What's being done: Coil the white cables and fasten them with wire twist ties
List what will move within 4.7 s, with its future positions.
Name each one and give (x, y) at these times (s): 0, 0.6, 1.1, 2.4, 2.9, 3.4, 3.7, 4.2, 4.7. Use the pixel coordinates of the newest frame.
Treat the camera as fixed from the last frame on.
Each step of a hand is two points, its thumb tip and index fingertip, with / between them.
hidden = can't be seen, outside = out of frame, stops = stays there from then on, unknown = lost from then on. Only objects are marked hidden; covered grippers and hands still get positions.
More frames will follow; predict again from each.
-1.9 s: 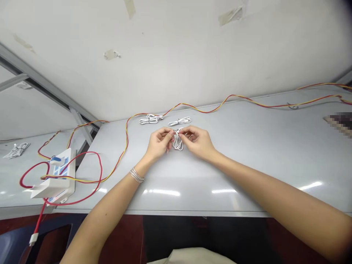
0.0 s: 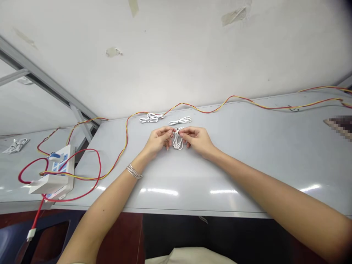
right hand: (179, 134)/(179, 134) (176, 136)/(177, 133) (176, 137)/(176, 140) (176, 135)/(178, 139) (175, 135)/(178, 139) (173, 137)/(174, 142) (173, 137)/(174, 139) (180, 131)/(182, 134) (180, 135)/(179, 134)

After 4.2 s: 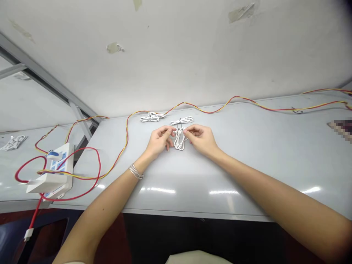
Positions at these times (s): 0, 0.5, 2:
black wire twist tie: (179, 128) (178, 131) (167, 134)
left hand: (175, 130)/(176, 131) (176, 132)/(174, 134) (180, 149)/(178, 147)
right hand: (182, 131)/(184, 134) (182, 136)/(180, 134) (183, 146)/(178, 141)

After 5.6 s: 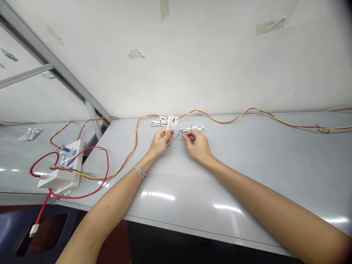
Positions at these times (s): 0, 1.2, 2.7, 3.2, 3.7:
coiled white cable: (171, 125) (178, 133) (182, 138) (175, 143) (179, 136)
black wire twist tie: (180, 133) (180, 137) hidden (178, 140) (180, 137)
left hand: (173, 128)/(172, 134) (178, 135)/(175, 138) (182, 142)/(182, 131) (180, 136)/(179, 132) (183, 137)/(179, 136)

